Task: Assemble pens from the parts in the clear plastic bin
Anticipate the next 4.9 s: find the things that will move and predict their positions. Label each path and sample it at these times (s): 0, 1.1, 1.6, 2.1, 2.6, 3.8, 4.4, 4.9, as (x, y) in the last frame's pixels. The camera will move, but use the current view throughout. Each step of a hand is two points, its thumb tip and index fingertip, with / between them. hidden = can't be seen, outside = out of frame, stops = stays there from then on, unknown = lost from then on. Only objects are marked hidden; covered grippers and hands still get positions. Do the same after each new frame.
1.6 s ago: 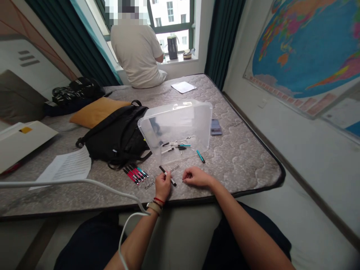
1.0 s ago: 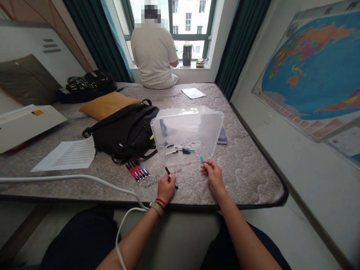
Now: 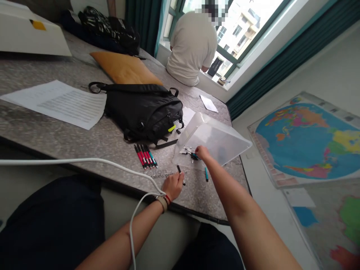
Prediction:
right hand: (195, 153)/(195, 153) (193, 180)/(192, 179) (190, 182)/(191, 181) (189, 183)/(190, 180) (192, 179)/(186, 186) (190, 181)/(186, 188) (189, 182)/(186, 186) (193, 180)/(188, 188)

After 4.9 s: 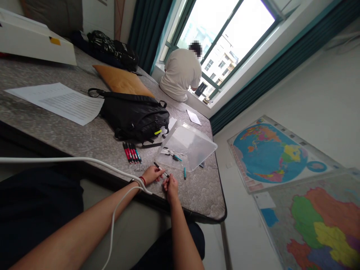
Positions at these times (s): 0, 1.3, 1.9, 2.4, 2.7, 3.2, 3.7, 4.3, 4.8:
white pen with black grip: (161, 170) (160, 171) (160, 170) (156, 170) (157, 168) (157, 167) (163, 170) (165, 182) (166, 184)
left hand: (167, 171)/(163, 177) (168, 176)/(166, 179) (169, 173)/(164, 176) (164, 172)/(161, 173) (163, 172)/(160, 173) (162, 169)/(161, 173) (164, 174)/(161, 180) (165, 185)/(162, 186) (163, 184)/(161, 185)
right hand: (172, 174)/(167, 181) (171, 173)/(166, 181) (172, 173)/(167, 180) (179, 173)/(172, 179) (175, 174)/(170, 178) (177, 163)/(178, 162) (173, 164)/(173, 164) (182, 174)/(181, 174) (182, 180)/(182, 177)

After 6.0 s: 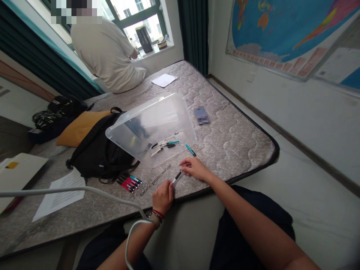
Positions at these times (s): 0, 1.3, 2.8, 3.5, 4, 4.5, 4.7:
right hand: (181, 170)/(180, 167) (171, 172)/(175, 170) (171, 171)/(173, 172) (172, 169)/(176, 170) (172, 169)/(172, 169) (172, 169)/(173, 171) (172, 170)/(175, 171)

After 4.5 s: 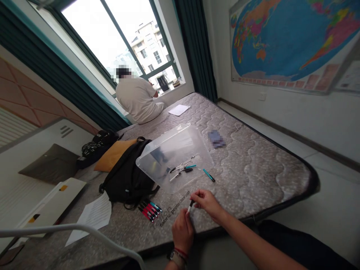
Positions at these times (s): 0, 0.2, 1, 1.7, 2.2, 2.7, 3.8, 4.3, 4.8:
white pen with black grip: (189, 208) (189, 209) (188, 206) (187, 207) (193, 209) (192, 213) (191, 212) (178, 212) (143, 225)
left hand: (186, 214)/(190, 215) (187, 214)/(190, 214) (185, 213)/(187, 213) (185, 214)/(187, 214) (187, 215)/(190, 217) (187, 215)/(190, 220) (191, 212)/(191, 219) (179, 212)/(178, 208) (137, 230)/(134, 223)
right hand: (191, 196)/(192, 198) (191, 197)/(194, 198) (193, 196)/(190, 195) (190, 196)/(189, 196) (195, 198)/(199, 204) (195, 201)/(202, 208) (193, 193)/(202, 205) (194, 190)/(198, 208) (190, 200)/(196, 213)

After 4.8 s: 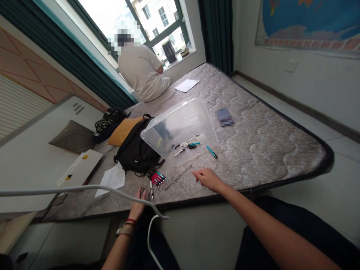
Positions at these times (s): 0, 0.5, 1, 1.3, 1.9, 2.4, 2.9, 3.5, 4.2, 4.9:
white pen with black grip: (151, 189) (149, 188) (152, 185) (153, 186) hidden hidden (155, 180) stops
white pen barrel with black grip: (179, 152) (179, 152) (179, 152) (179, 152) (179, 152) (179, 152) (179, 152) (181, 150) (183, 148) (192, 159)
left hand: (147, 192)/(145, 187) (149, 195)/(145, 184) (151, 190)/(146, 178) (154, 192)/(148, 178) (162, 187)/(158, 174) (163, 179)/(159, 168) (191, 164)/(189, 155) (195, 145)/(196, 141) (180, 154)/(182, 150) (191, 160)/(187, 160)
right hand: (192, 172)/(197, 182) (192, 172)/(196, 182) (192, 173)/(197, 183) (191, 172)/(196, 182) (191, 172)/(195, 182) (192, 175)/(195, 183) (193, 175)/(195, 183) (194, 177)/(197, 183) (194, 177)/(196, 182) (193, 166)/(191, 169)

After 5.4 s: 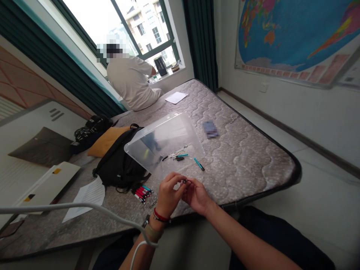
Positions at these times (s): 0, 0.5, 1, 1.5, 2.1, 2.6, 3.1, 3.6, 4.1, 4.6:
white pen barrel with black grip: (184, 182) (187, 174) (182, 188) (183, 187) (189, 183) (188, 183) (187, 185) (187, 188) (187, 185) (184, 183)
thin pen ink refill: hidden hidden hidden hidden (180, 150) (173, 154) (180, 172) (181, 176) (183, 174) hidden
left hand: (188, 183)/(188, 181) (186, 180)/(186, 176) (172, 156)/(174, 156) (179, 153)/(178, 154) (177, 153)/(175, 154) (170, 150)/(169, 150) (177, 167)/(175, 167) (178, 162)/(179, 166) (181, 164)/(183, 168) (190, 162)/(191, 157)
right hand: (188, 179)/(185, 181) (192, 171)/(191, 171) (180, 184)/(181, 186) (181, 184)/(180, 185) (184, 178)/(184, 180) (184, 178)/(185, 179) (183, 180)/(183, 181) (181, 182)/(185, 185) (182, 179)/(182, 180) (182, 183)/(182, 184)

